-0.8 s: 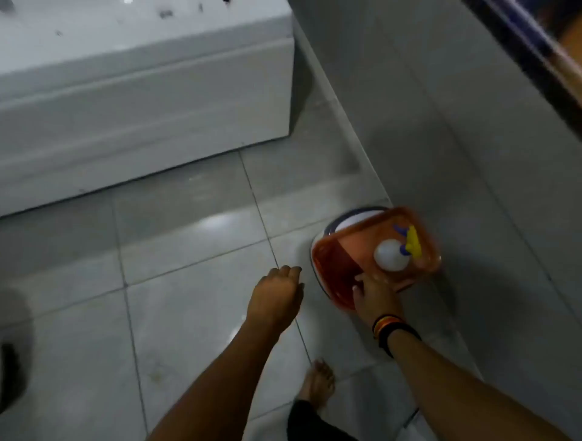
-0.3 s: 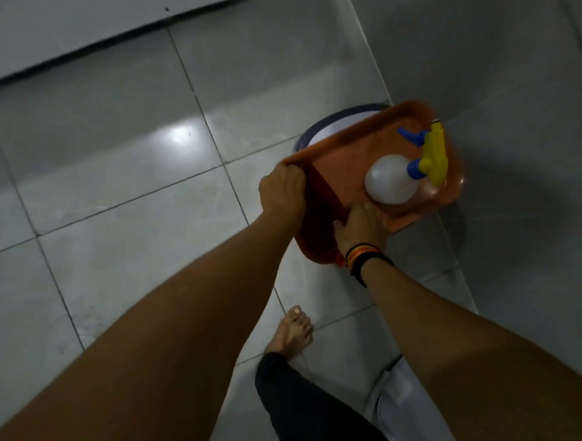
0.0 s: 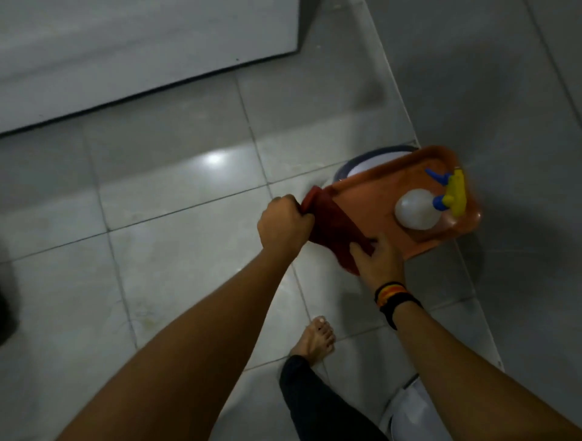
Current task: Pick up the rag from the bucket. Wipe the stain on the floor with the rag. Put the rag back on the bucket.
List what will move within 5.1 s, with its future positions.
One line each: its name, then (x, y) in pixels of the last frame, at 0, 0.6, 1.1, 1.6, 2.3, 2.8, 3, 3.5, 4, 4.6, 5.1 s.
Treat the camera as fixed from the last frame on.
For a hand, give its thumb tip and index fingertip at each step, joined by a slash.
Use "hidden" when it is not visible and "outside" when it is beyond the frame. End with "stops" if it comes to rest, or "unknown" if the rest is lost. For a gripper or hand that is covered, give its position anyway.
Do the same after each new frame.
red rag: (334, 228) (191, 354) (191, 321) (196, 325) (159, 300) (148, 302) (119, 325) (145, 319) (157, 333) (186, 362) (220, 340)
left hand: (307, 217)/(298, 215) (179, 378)/(180, 381) (168, 378)/(119, 373) (151, 374)/(100, 378) (152, 370)/(102, 376) (152, 373)/(102, 376) (152, 372)/(103, 376) (151, 373)/(101, 376) (153, 372)/(101, 377) (153, 403)/(133, 390) (196, 351)/(193, 345)
right hand: (352, 246)/(360, 243) (201, 326)/(208, 310) (179, 323)/(195, 301) (188, 330)/(194, 307) (148, 306)/(154, 282) (138, 308)/(139, 286) (113, 338)/(107, 316) (136, 326)/(137, 303) (150, 339)/(150, 316) (182, 354)/(189, 340) (229, 341)/(234, 327)

